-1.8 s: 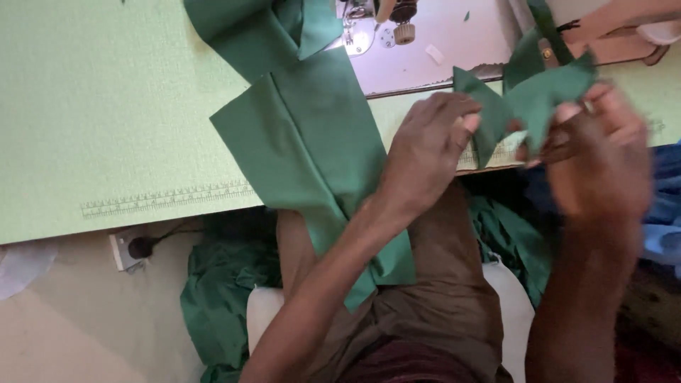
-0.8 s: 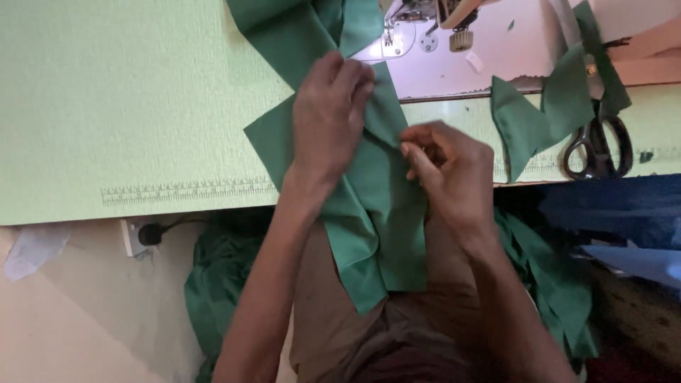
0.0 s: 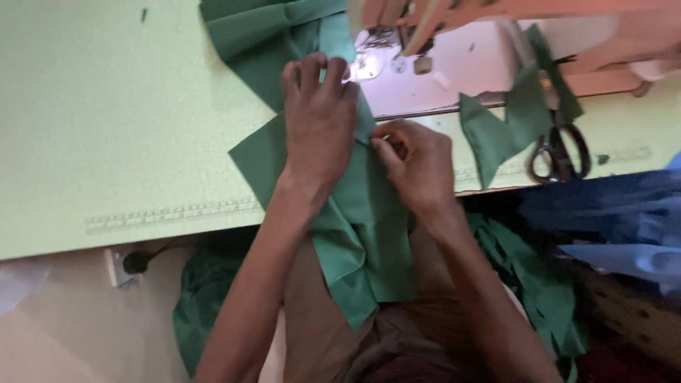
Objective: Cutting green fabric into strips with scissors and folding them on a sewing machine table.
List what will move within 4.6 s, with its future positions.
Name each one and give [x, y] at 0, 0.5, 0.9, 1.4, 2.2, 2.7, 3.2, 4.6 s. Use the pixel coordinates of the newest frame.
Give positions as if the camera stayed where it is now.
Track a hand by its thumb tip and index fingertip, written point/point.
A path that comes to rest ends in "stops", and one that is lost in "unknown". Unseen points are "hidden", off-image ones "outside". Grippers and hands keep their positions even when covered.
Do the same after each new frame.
large green fabric panel: [346, 202] [360, 203] [390, 203] [371, 190] [336, 185] [326, 175] [325, 180] hidden
small curved green fabric piece: [362, 122] [377, 128] [391, 130] [378, 122] [376, 104] hidden hidden hidden
left hand: [347, 95]/[347, 94] [385, 137]/[376, 100] [391, 137]/[389, 100] [381, 132]/[379, 100] [375, 115]/[369, 78] [371, 110]/[362, 73] [376, 122]/[367, 90] unknown
right hand: [377, 142]/[373, 135] [396, 149]/[399, 143] [402, 161]/[405, 157] [404, 112]/[403, 105] [394, 79]/[374, 69] unknown

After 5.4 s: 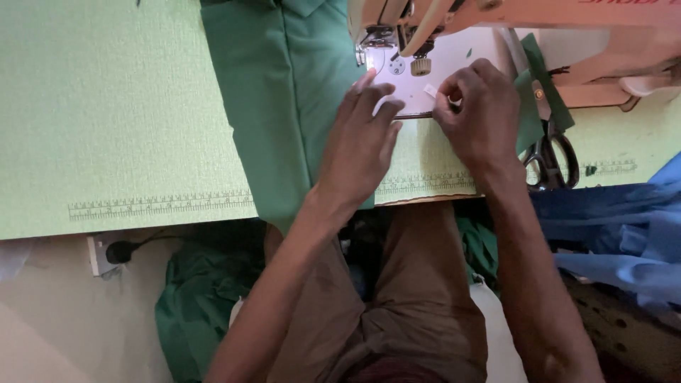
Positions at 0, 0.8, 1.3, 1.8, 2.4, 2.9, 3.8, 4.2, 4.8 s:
large green fabric panel: [298, 106] [298, 106] [298, 106] [298, 106] [287, 104] [292, 96] [313, 98] [300, 99] [300, 99]
small pointed green fabric piece: [471, 141] [471, 141] [471, 141] [471, 141] [471, 141] [471, 141] [471, 141] [442, 148] [355, 146]
small white label: [431, 91] [447, 97] [391, 119] [358, 102] [356, 106] [361, 102] [348, 27] [348, 27] hidden
left hand: [397, 121]/[399, 104] [418, 108]/[429, 76] [382, 120]/[382, 118] [338, 120]/[342, 114] [343, 125]/[356, 108] [356, 131]/[365, 107] [343, 41]/outside [437, 168]/[432, 154] [351, 122]/[354, 104]
right hand: [442, 94]/[448, 98] [448, 97]/[456, 97] [403, 129]/[400, 114] [374, 102]/[376, 109] [378, 109]/[382, 115] [383, 109]/[372, 102] [404, 169]/[404, 165] [448, 161]/[453, 163] [361, 169]/[367, 176]

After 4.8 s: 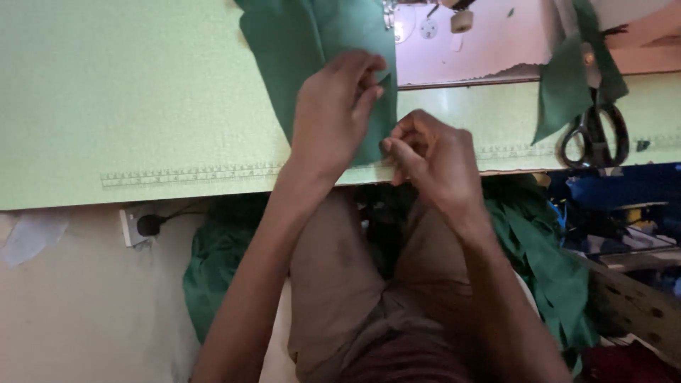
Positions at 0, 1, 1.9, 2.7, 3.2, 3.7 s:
large green fabric panel: [319, 59] [326, 68] [322, 47] [321, 12] outside outside
small pointed green fabric piece: [385, 112] [392, 117] [392, 90] [394, 44] hidden hidden
left hand: [379, 90]/[383, 69] [385, 117]/[393, 90] [392, 110]/[391, 68] [387, 62]/[389, 44] [376, 56]/[385, 53] [367, 41]/[376, 33]
right hand: [387, 141]/[394, 148] [402, 141]/[401, 140] [411, 69]/[400, 52] [427, 75]/[417, 52] [443, 72]/[429, 57] unknown

